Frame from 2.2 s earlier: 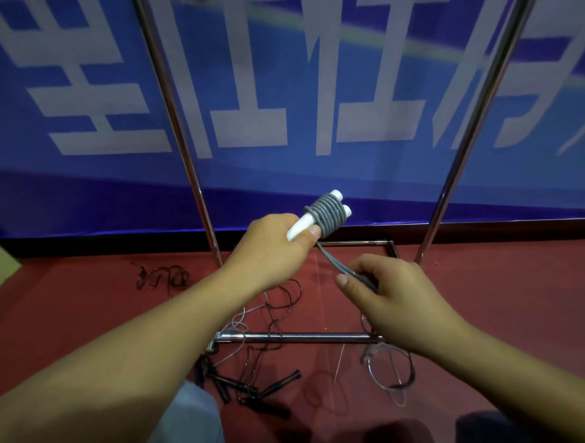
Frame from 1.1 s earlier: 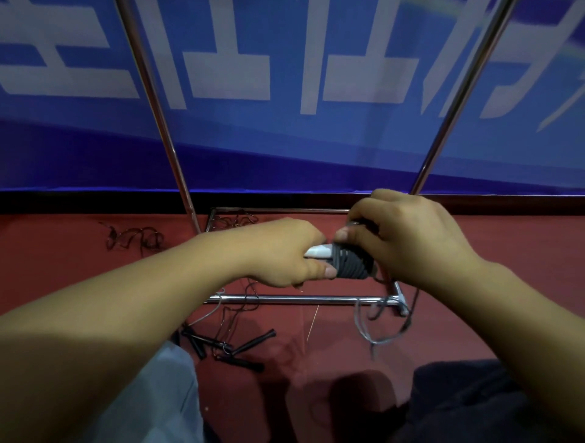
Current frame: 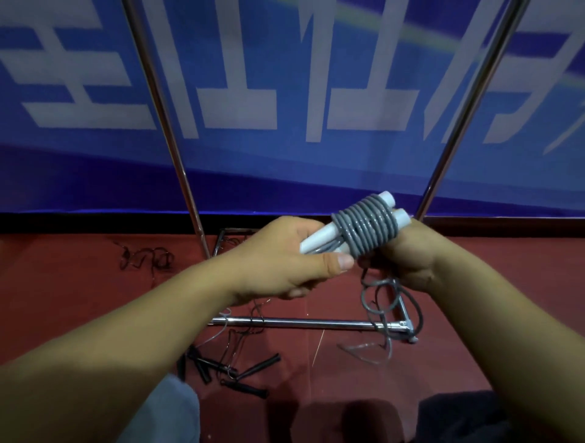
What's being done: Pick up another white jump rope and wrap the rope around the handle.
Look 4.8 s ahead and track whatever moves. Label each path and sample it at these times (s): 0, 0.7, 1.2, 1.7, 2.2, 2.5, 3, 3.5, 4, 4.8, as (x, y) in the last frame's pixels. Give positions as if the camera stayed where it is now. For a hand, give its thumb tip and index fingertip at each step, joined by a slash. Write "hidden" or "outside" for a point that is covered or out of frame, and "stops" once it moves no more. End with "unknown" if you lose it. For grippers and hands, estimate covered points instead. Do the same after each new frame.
white-handled jump rope with gray cord: (356, 229) (287, 194) (281, 207) (317, 211) (279, 222) (268, 236) (248, 227) (294, 249) (311, 260) (314, 284)
left hand: (350, 264)/(333, 264) (277, 203)/(285, 219) (274, 220)/(262, 234) (310, 229)/(308, 244) (279, 238)/(277, 256) (268, 249)/(265, 265) (249, 239)/(248, 256) (293, 263)/(290, 281) (305, 275)/(299, 294) (306, 294)/(284, 308)
right hand: (342, 241)/(341, 241) (292, 225)/(289, 226) (282, 233)/(280, 251) (326, 270)/(320, 268) (335, 308)/(333, 287) (354, 292)/(358, 313) (393, 266)/(383, 291) (332, 279)/(319, 275) (315, 296)/(316, 315) (343, 302)/(353, 331)

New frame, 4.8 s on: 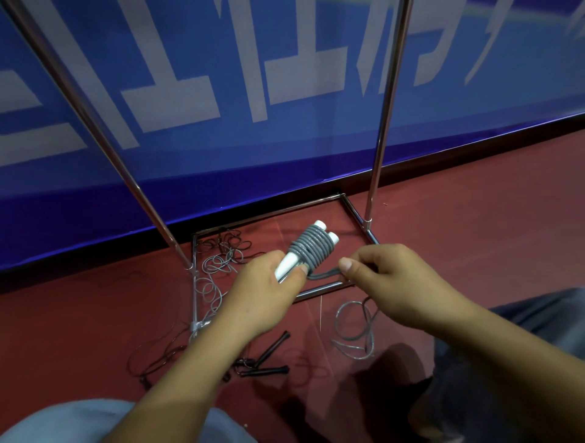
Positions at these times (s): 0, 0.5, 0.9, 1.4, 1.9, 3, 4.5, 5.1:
white-handled jump rope with gray cord: (307, 252) (323, 278) (336, 310) (346, 313) (354, 307) (318, 230) stops
left hand: (302, 264)/(286, 282) (320, 294)/(300, 305) (326, 318)/(309, 324) (329, 324)/(316, 326) (337, 331)/(320, 330) (313, 248)/(314, 267) (316, 238)/(299, 241) (314, 234)/(287, 236)
right hand: (338, 259)/(354, 282) (334, 273)/(345, 281) (323, 282)/(341, 273) (325, 288)/(351, 266) (340, 265)/(353, 252) (328, 257)/(322, 265) (333, 189)/(340, 219) (318, 193)/(322, 200)

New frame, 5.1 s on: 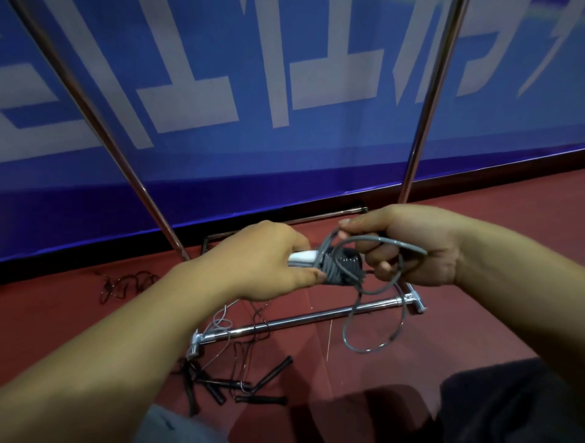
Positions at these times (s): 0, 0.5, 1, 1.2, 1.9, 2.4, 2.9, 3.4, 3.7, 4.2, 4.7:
white-handled jump rope with gray cord: (334, 266) (332, 286) (354, 276) (356, 256) (314, 196) (314, 194) (311, 206) (305, 203) (308, 219) (328, 275) (343, 310)
left hand: (326, 273)/(294, 272) (318, 294)/(301, 295) (335, 283)/(321, 294) (334, 266)/(328, 282) (296, 195)/(307, 222) (294, 195)/(308, 221) (301, 210)/(297, 235) (294, 205)/(279, 230) (300, 222)/(284, 243) (314, 281)/(301, 286) (321, 308)/(308, 308)
right hand: (335, 225)/(340, 237) (366, 215)/(352, 211) (330, 218)/(333, 218) (337, 204)/(323, 211) (327, 218)/(334, 238) (326, 231)/(327, 251) (317, 242)/(326, 261) (318, 246)/(334, 267) (326, 254)/(333, 273) (331, 256)/(341, 270) (333, 276)/(365, 261)

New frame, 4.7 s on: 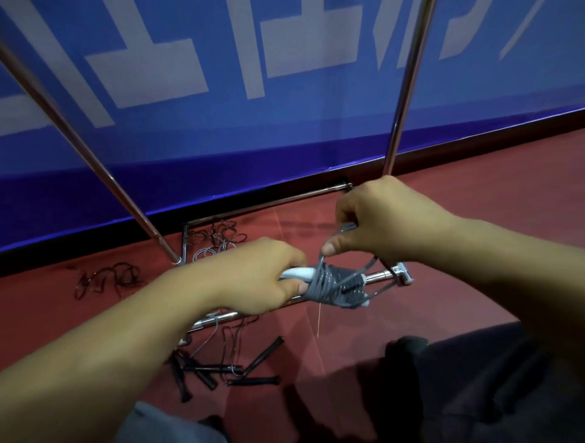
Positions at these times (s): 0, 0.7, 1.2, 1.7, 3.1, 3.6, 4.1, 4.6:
white-handled jump rope with gray cord: (329, 285) (332, 318) (332, 183) (300, 176) (303, 217) (338, 265) (352, 283) (366, 254)
left hand: (306, 284)/(292, 285) (296, 308)/(301, 308) (297, 213)/(310, 222) (286, 192)/(287, 215) (289, 226)/(278, 228) (310, 260)/(296, 266) (318, 274)/(304, 282) (315, 249)/(319, 261)
right hand: (317, 250)/(351, 231) (332, 263)/(336, 257) (317, 223)/(329, 232) (302, 254)/(314, 250) (306, 231)/(327, 250) (323, 223)/(342, 238) (315, 228)/(334, 233) (322, 211)/(330, 227)

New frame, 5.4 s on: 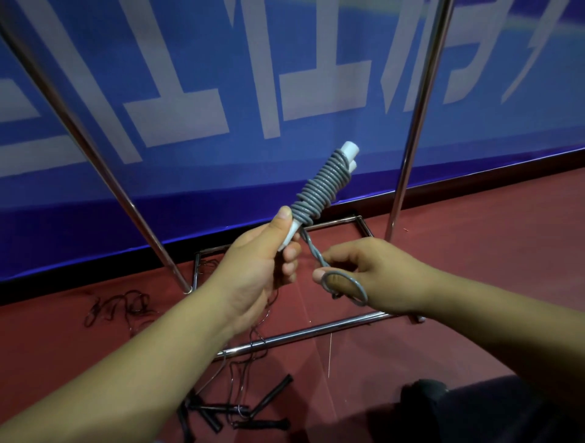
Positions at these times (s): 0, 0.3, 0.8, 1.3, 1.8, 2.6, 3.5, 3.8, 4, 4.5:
white-handled jump rope with gray cord: (320, 192) (325, 190) (295, 194) (327, 197) (328, 205) (322, 227) (336, 292) (353, 304) (366, 305) (372, 320)
left hand: (293, 208)/(300, 233) (296, 213)/(317, 221) (277, 215)/(285, 232) (305, 220)/(318, 238) (304, 223)/(310, 242) (303, 237)/(289, 244) (305, 272)/(305, 278) (313, 276)/(311, 288) (322, 278)/(318, 291) (340, 299)/(329, 310)
right hand: (313, 272)/(333, 286) (317, 273)/(316, 280) (350, 242)/(343, 237) (315, 250)/(311, 256) (319, 256)/(324, 272) (319, 276)/(316, 294) (346, 259)/(350, 271) (334, 242)/(350, 257) (333, 242)/(345, 260) (331, 258)/(349, 273)

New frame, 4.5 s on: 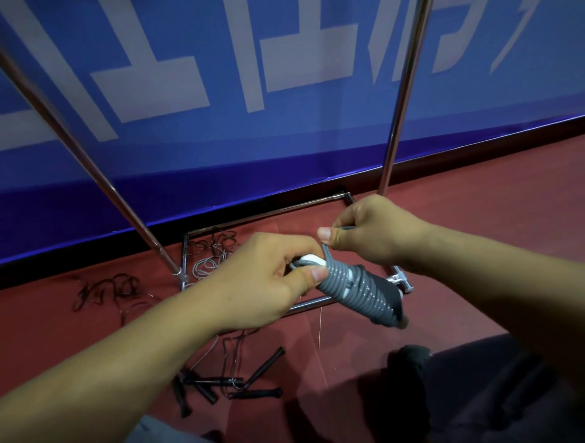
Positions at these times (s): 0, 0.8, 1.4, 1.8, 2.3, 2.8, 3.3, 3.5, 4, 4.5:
white-handled jump rope with gray cord: (356, 289) (348, 272) (326, 210) (288, 214) (285, 208) (287, 214) (291, 228) (297, 222) (294, 218) (302, 227)
left hand: (323, 269)/(313, 280) (317, 233)/(324, 224) (301, 169)/(344, 178) (262, 166)/(325, 186) (268, 160)/(297, 176) (274, 161)/(302, 183) (284, 174)/(307, 196) (287, 169)/(312, 193) (281, 161)/(316, 192) (348, 195)/(328, 205)
right hand: (315, 230)/(334, 245) (306, 226)/(303, 246) (338, 156)/(332, 194) (312, 169)/(300, 196) (301, 157)/(314, 187) (337, 153)/(325, 149) (340, 126)/(325, 153) (341, 131)/(344, 162) (323, 156)/(335, 183) (322, 173)/(335, 199)

